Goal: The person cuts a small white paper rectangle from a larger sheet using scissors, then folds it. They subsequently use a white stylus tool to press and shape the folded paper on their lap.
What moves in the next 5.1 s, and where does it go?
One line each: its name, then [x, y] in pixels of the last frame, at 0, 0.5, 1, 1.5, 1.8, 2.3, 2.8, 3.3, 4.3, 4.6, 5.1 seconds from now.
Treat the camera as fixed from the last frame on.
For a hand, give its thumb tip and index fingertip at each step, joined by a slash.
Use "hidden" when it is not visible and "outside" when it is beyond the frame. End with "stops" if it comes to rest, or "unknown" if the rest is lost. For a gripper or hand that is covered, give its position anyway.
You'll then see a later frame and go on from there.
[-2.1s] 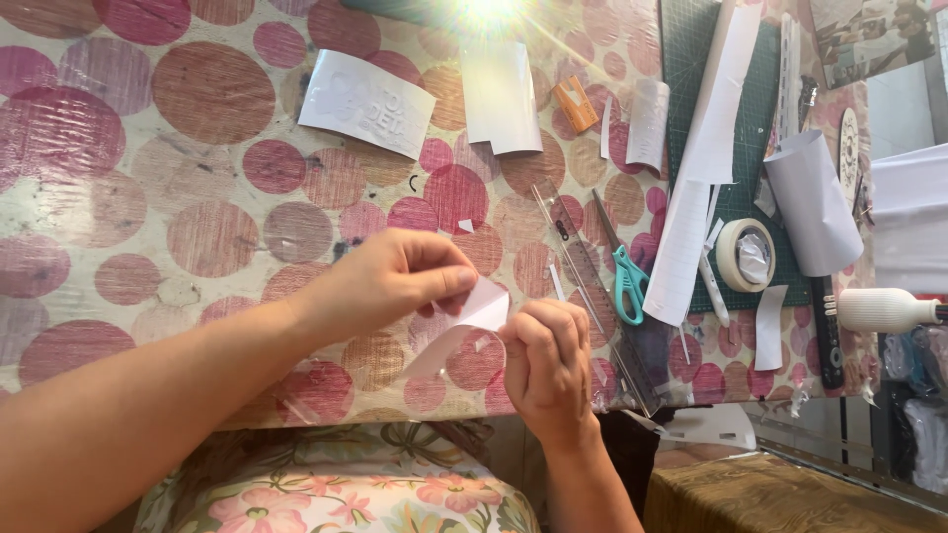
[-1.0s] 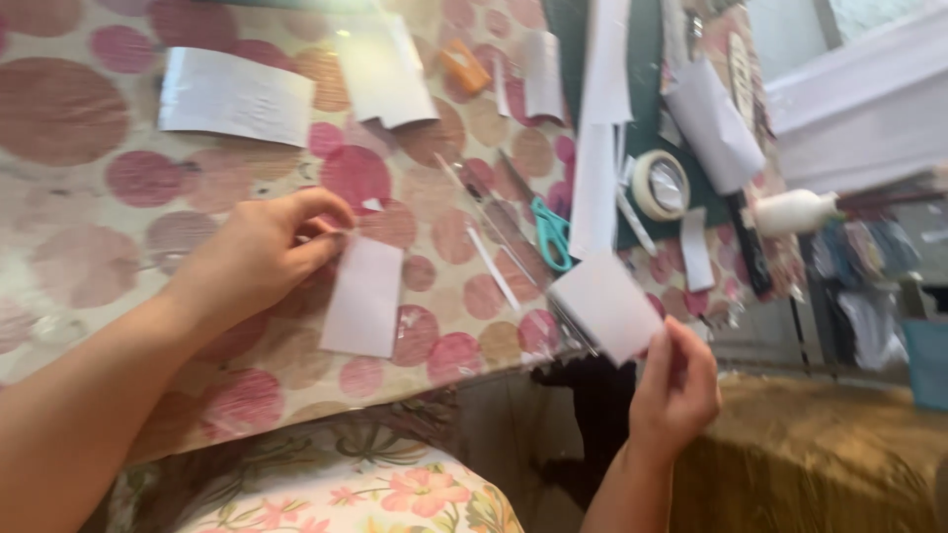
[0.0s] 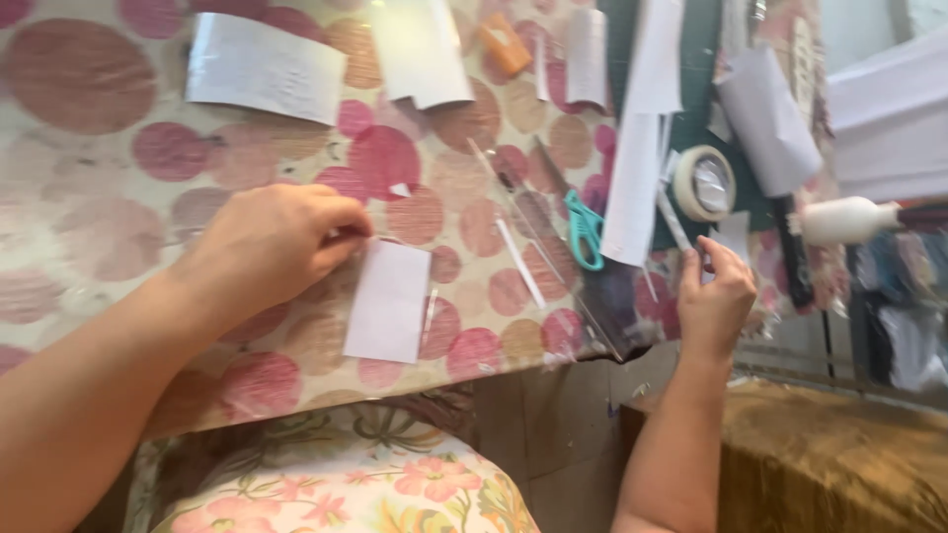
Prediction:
small white vinyl rectangle on clear film: [388, 302] [381, 308] [381, 310] [390, 336] [389, 340] [391, 343] [384, 346] stops
white backing paper piece: [677, 287] [694, 276] stops
white hooked weeding tool: [674, 225] [756, 274] [611, 385] [535, 347] [487, 342] [463, 347] [428, 365] [429, 370] [420, 365] stops
left hand: [362, 248]/[364, 235] [368, 244]/[329, 243] [363, 249]/[366, 243] [400, 290]/[407, 265] [406, 294]/[403, 265] [406, 280]/[406, 254] [409, 278]/[409, 254] [409, 278]/[407, 257] [406, 281]/[405, 262] [400, 279]/[403, 262] [396, 276]/[397, 263]
right hand: [695, 254]/[701, 242] [715, 259]/[733, 263] [574, 332]/[604, 329] [489, 325]/[490, 298] [428, 300]/[442, 283] [417, 290]/[421, 286] [407, 296]/[396, 311] [420, 299]/[411, 326] [417, 295]/[417, 320] [420, 306]/[416, 330] [431, 305]/[425, 332]

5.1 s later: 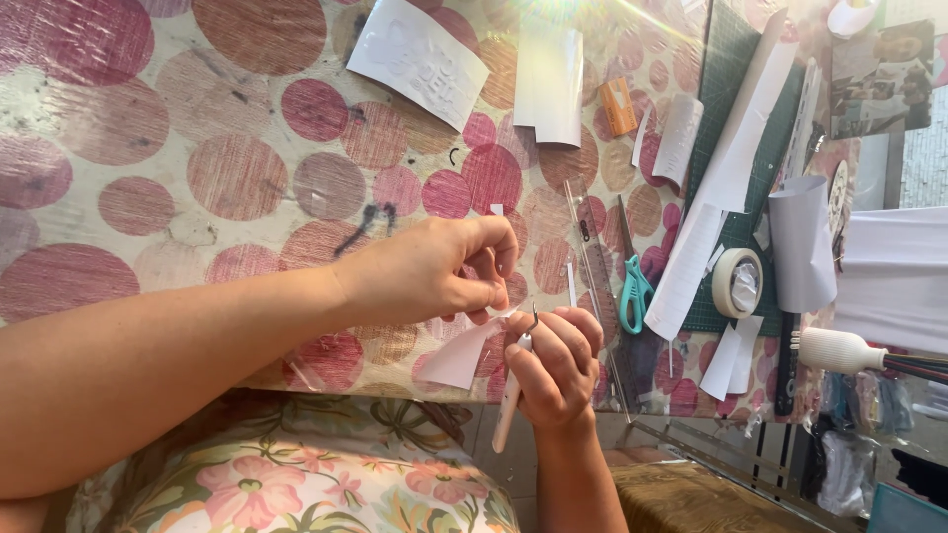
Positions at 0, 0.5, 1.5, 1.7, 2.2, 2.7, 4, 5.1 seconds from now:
small white vinyl rectangle on clear film: [459, 354] [460, 344] [463, 334] [464, 333] [463, 320] [461, 318] [476, 301] [475, 300]
white hooked weeding tool: [511, 388] [508, 387] [508, 393] [507, 394] [516, 373] [515, 335] [591, 328] [570, 318]
left hand: [500, 292]/[504, 280] [500, 280]/[500, 264] [491, 260]/[491, 245] [489, 257]/[488, 242] [473, 247]/[477, 250] [460, 260]/[450, 258] [473, 256]/[460, 249] [468, 254]/[460, 247]
right hand: [514, 326]/[508, 351] [516, 323]/[507, 346] [516, 326]/[507, 347] [515, 327]/[507, 348] [511, 306]/[512, 320] [499, 271]/[514, 263] [544, 302]/[558, 298] [529, 300]/[541, 296]

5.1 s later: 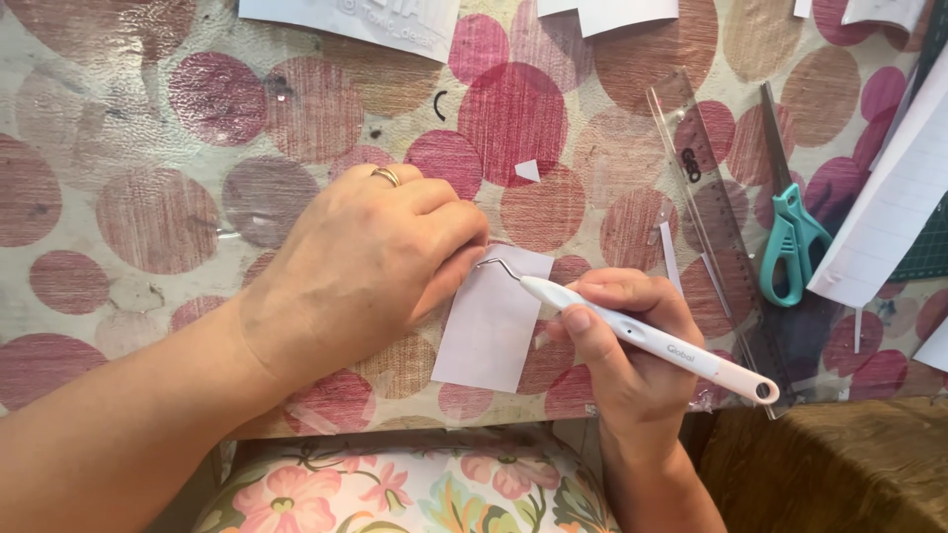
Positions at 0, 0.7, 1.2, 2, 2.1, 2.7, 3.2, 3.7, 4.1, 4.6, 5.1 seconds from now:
small white vinyl rectangle on clear film: [490, 321] [512, 327] [504, 320] [477, 344] [481, 340] [482, 337] [484, 338] stops
white hooked weeding tool: [644, 336] [638, 337] [645, 335] [527, 371] [531, 368] [541, 392] [542, 387] [556, 376] [556, 394] [547, 423] [544, 433]
left hand: [477, 254]/[462, 246] [489, 244]/[468, 243] [478, 262]/[467, 245] [487, 308]/[462, 273] [468, 291]/[467, 277] [442, 261]/[447, 280] [460, 281]/[506, 267] [469, 285]/[503, 262] [467, 283]/[504, 261] [471, 283]/[502, 264] [472, 284]/[512, 259]
right hand: [577, 310]/[597, 301] [568, 308]/[589, 305] [580, 305]/[599, 303] [504, 307]/[499, 298] [513, 309]/[504, 300] [522, 334]/[515, 326] [523, 325]/[518, 314] [548, 303]/[528, 308] [534, 330]/[545, 324] [532, 359]/[528, 353] [539, 367]/[527, 365]

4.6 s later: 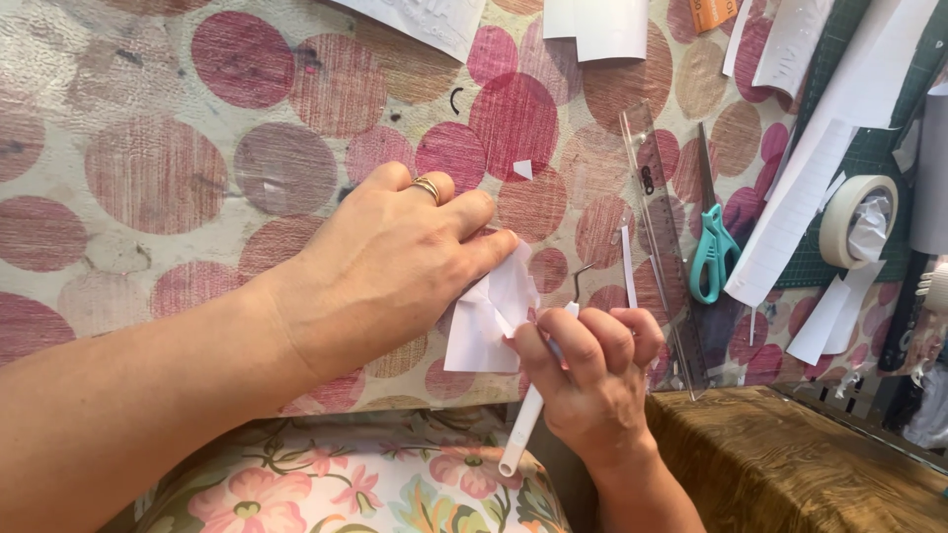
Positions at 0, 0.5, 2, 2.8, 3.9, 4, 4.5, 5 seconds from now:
small white vinyl rectangle on clear film: [490, 315] [487, 315] [493, 315] [494, 315] [494, 316] [494, 317] [513, 301] [490, 297]
white hooked weeding tool: [538, 391] [534, 401] [551, 413] [547, 368] [527, 396] [527, 399] [527, 400] [538, 403]
left hand: [474, 263]/[500, 248] [474, 264]/[509, 245] [478, 266]/[506, 241] [474, 268]/[494, 250] [478, 251]/[493, 253] [472, 265]/[502, 252] [505, 337]/[530, 310] [486, 322]/[514, 312]
right hand: [524, 335]/[520, 329] [530, 342]/[519, 341] [522, 359]/[521, 336] [560, 331]/[548, 320] [513, 342]/[527, 326] [514, 343]/[528, 326] [525, 349]/[539, 316] [511, 358]/[553, 330]

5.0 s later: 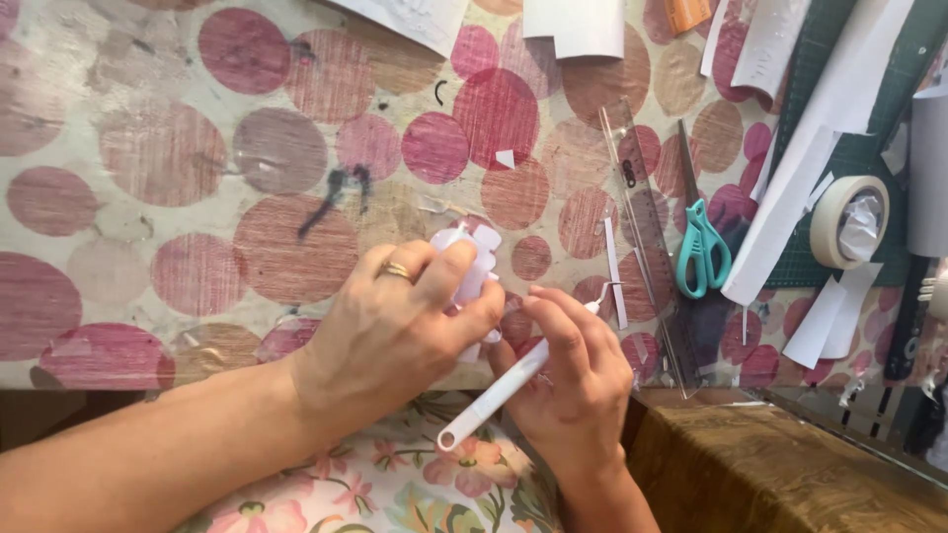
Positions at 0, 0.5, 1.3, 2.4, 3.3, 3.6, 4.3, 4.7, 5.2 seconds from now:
small white vinyl rectangle on clear film: [470, 274] [469, 281] [464, 286] stops
white hooked weeding tool: [515, 378] [646, 411] [606, 317] [599, 326] [603, 323] stops
left hand: [466, 298]/[492, 289] [459, 313]/[481, 314] [452, 302]/[461, 279] [458, 300]/[459, 265] [444, 292]/[459, 255] [455, 298]/[460, 258] stops
right hand: [491, 336]/[531, 306] [617, 372]/[603, 297] [520, 288]/[533, 282] [514, 284]/[525, 288] [520, 289]/[534, 292] stops

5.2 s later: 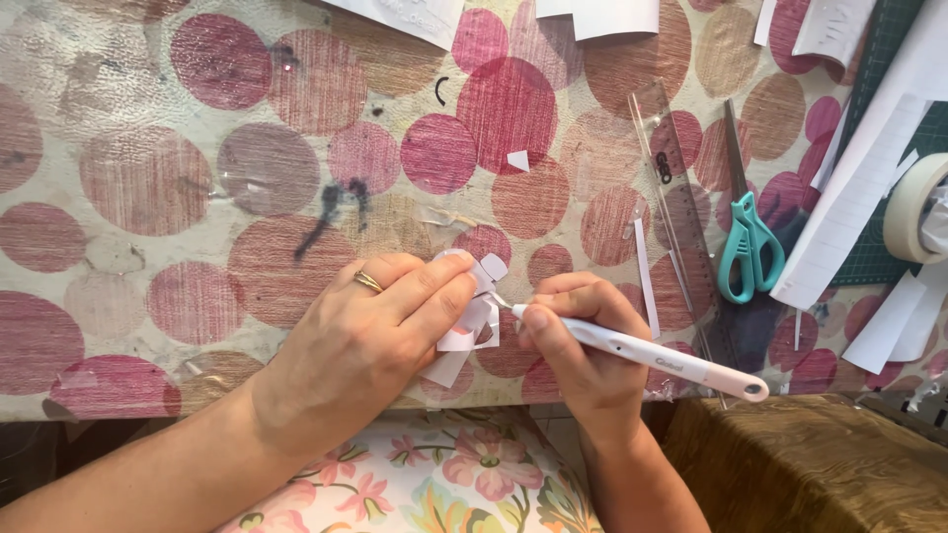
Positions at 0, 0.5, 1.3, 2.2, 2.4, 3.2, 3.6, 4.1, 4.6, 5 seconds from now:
white hooked weeding tool: [633, 348] [615, 386] [578, 394] [624, 376] [624, 376] [628, 371] [635, 376] [632, 380] [625, 408] [530, 380]
right hand: [536, 311]/[550, 318] [553, 338]/[558, 297] [543, 341]/[535, 289] [538, 320]/[552, 324] [538, 321]/[551, 324] [540, 319]/[557, 331] [548, 321]/[563, 330] [545, 326]/[562, 338] [565, 333]/[572, 332] [510, 308]/[514, 284]

